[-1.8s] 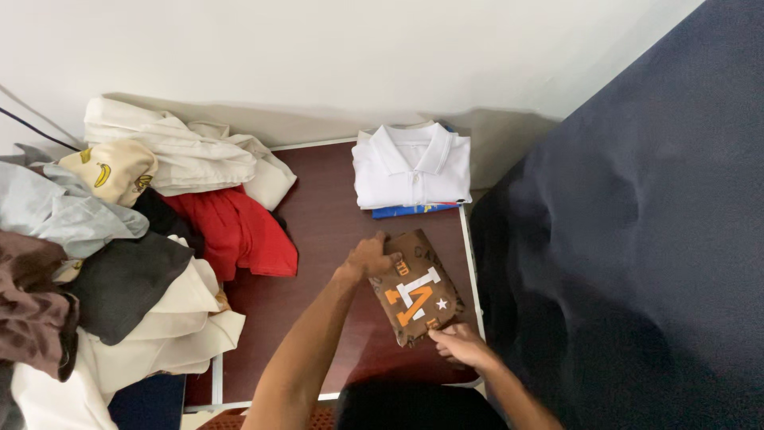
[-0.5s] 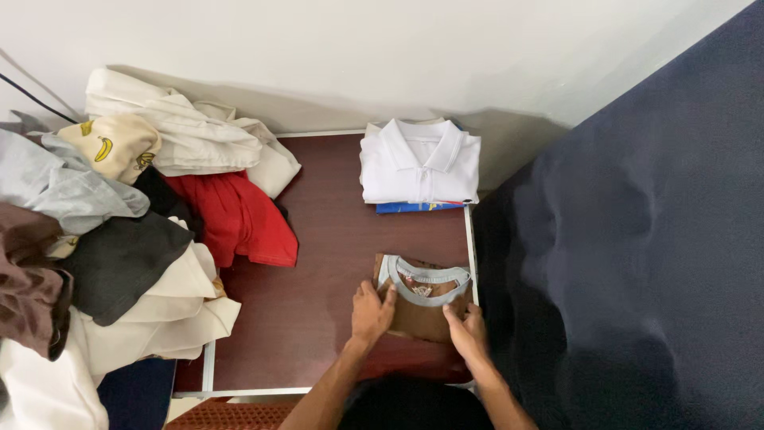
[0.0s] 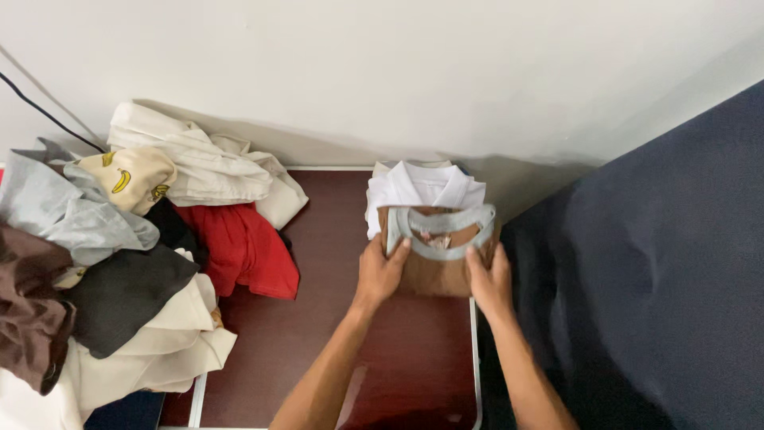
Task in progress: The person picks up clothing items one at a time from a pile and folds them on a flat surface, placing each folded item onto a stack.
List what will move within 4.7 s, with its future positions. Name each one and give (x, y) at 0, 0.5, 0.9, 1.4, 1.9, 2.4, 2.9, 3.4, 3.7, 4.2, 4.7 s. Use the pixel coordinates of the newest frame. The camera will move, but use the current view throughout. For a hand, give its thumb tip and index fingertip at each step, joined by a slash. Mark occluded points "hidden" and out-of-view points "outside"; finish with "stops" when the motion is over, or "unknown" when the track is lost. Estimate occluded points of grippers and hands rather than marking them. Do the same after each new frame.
light brown T-shirt with grey collar: (436, 250) (427, 199) stops
dark brown T-shirt with grey sleeves: (32, 287) (32, 287) (32, 287) (34, 269) (81, 309) (315, 336) (343, 317) (423, 376) (406, 357) (443, 286) (382, 401)
left hand: (405, 244)/(393, 242) (387, 197)/(371, 197) (358, 310)/(349, 301) (144, 352)/(128, 340) (79, 359)/(32, 340) outside/(250, 400) (387, 386)/(397, 365) (289, 370)/(287, 352) (230, 326)/(230, 308) (180, 322)/(218, 298) outside/(130, 421)
right hand: (469, 249)/(477, 239) (467, 211)/(479, 210) (400, 257)/(402, 253) (58, 286)/(105, 277) (180, 336)/(164, 290) (528, 341)/(495, 337) (400, 409)/(427, 343) (613, 409)/(603, 397) (723, 347)/(708, 337) (763, 281)/(743, 276) outside

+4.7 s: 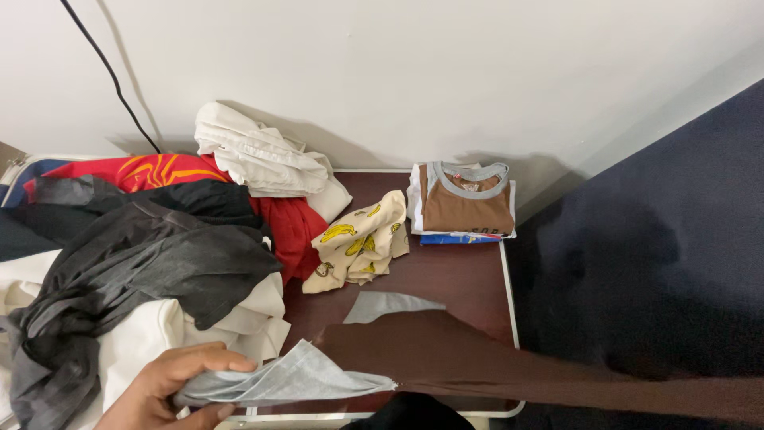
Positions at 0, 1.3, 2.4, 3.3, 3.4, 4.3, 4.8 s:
dark brown T-shirt with grey sleeves: (448, 358) (419, 310) (399, 328) (394, 328) (395, 329) (383, 333) (388, 337)
left hand: (231, 398)/(248, 367) (267, 409)/(270, 407) (303, 299)/(276, 288) (298, 411)/(265, 407) (294, 408)/(276, 399) (262, 422)/(271, 420) outside
right hand: (754, 280)/(748, 284) (576, 381)/(568, 367) (530, 391)/(523, 379) (517, 392)/(513, 384) (520, 386)/(517, 377) (464, 316)/(476, 291) (471, 301)/(492, 277)

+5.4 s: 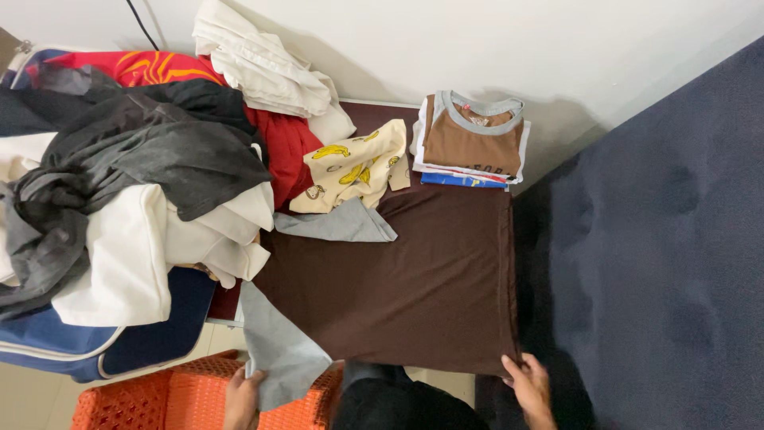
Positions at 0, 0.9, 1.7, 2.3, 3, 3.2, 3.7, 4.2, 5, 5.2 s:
dark brown T-shirt with grey sleeves: (392, 284) (393, 255) (395, 249) (396, 251) (396, 248) (397, 250) (394, 249) (396, 253) (390, 256) (390, 262)
left hand: (265, 370)/(262, 358) (286, 281)/(270, 264) (270, 282)/(258, 268) (276, 251)/(262, 234) (271, 257)/(246, 241) (275, 225)/(266, 222) (287, 271)/(269, 260) (272, 287)/(264, 262) (251, 285)/(246, 285) (246, 285)/(244, 289)
right hand: (504, 354)/(510, 350) (499, 283)/(510, 280) (500, 286)/(516, 285) (501, 279)/(516, 279) (507, 280)/(515, 282) (506, 279)/(513, 280) (505, 282)/(515, 283) (504, 285)/(515, 285) (498, 269)/(509, 263) (394, 231)/(401, 217)

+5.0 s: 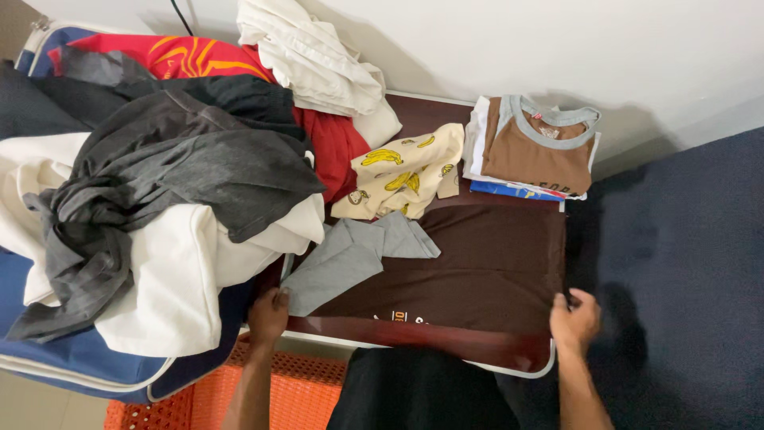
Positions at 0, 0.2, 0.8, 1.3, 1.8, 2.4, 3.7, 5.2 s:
dark brown T-shirt with grey sleeves: (436, 272) (431, 274) (434, 267) (433, 276) (429, 280) (423, 281) (431, 256) (430, 258)
left hand: (287, 294)/(280, 291) (281, 293)/(277, 295) (298, 291)/(281, 289) (306, 261)/(309, 259) (288, 286)/(278, 270) (378, 261)/(374, 252) (356, 162)/(354, 151) (389, 187)/(387, 177)
right hand: (553, 294)/(565, 288) (446, 250)/(454, 235) (349, 244)/(347, 235) (349, 268)/(346, 260) (346, 308)/(341, 296) (417, 252)/(424, 243) (473, 237)/(482, 205) (450, 231)/(448, 224)

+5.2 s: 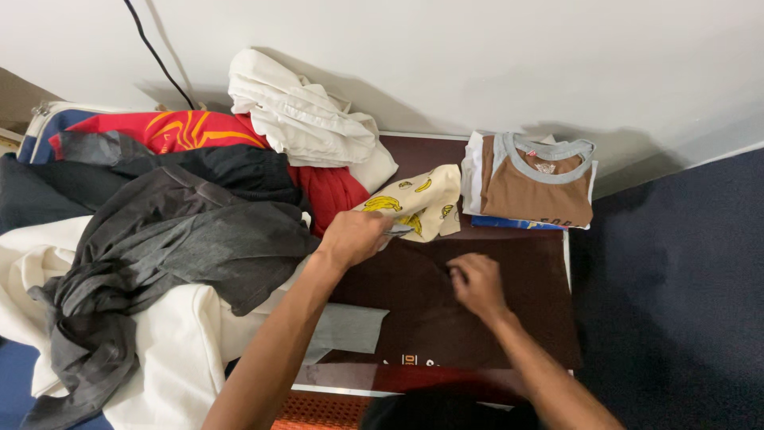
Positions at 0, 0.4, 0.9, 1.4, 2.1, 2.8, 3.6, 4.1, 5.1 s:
dark brown T-shirt with grey sleeves: (436, 305) (440, 305) (432, 314) (440, 321) (434, 324) (436, 322) (437, 326) (446, 330) (445, 322)
left hand: (388, 237)/(386, 227) (384, 252)/(379, 245) (357, 339)/(366, 326) (347, 323)/(341, 316) (357, 348)/(350, 341) (317, 292)/(302, 278) (307, 337)/(303, 309) (315, 382)/(340, 362) (322, 305)/(318, 308)
right hand: (454, 272)/(452, 265) (522, 263)/(519, 243) (525, 263)/(528, 252) (546, 299)/(546, 289) (517, 322)/(516, 299) (518, 308)/(531, 283) (554, 308)/(576, 297) (414, 358)/(394, 357) (393, 305)/(399, 301)

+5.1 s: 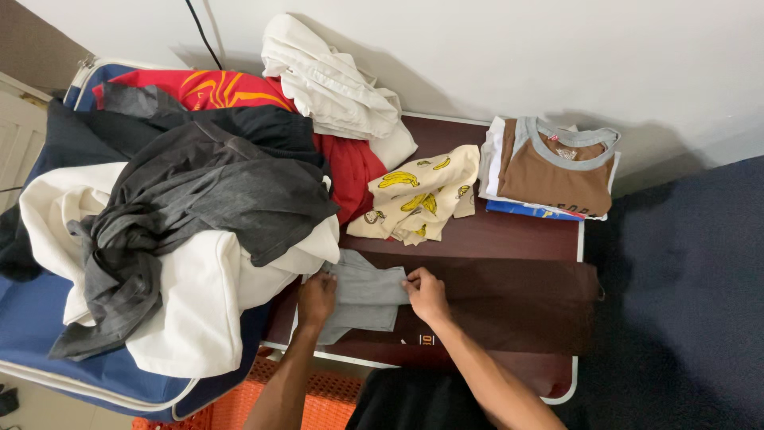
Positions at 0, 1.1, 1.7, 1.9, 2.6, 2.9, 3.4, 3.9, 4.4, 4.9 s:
dark brown T-shirt with grey sleeves: (454, 301) (439, 299) (438, 304) (436, 302) (451, 297) (444, 295) (455, 306) (484, 297) (506, 284) (485, 287)
left hand: (334, 276)/(331, 280) (530, 284)/(549, 262) (549, 280)/(558, 265) (553, 274)/(561, 263) (493, 257)/(508, 253) (456, 264)/(469, 252) (499, 267)/(525, 253) (553, 241)/(559, 240) (512, 242)/(525, 233) (477, 244)/(476, 238)
right hand: (403, 281)/(410, 279) (565, 338)/(571, 337) (569, 341)/(568, 327) (569, 334)/(566, 327) (506, 332)/(515, 332) (466, 332)/(471, 323) (522, 329)/(535, 325) (557, 325)/(563, 331) (521, 325)/(533, 326) (504, 320)/(511, 323)

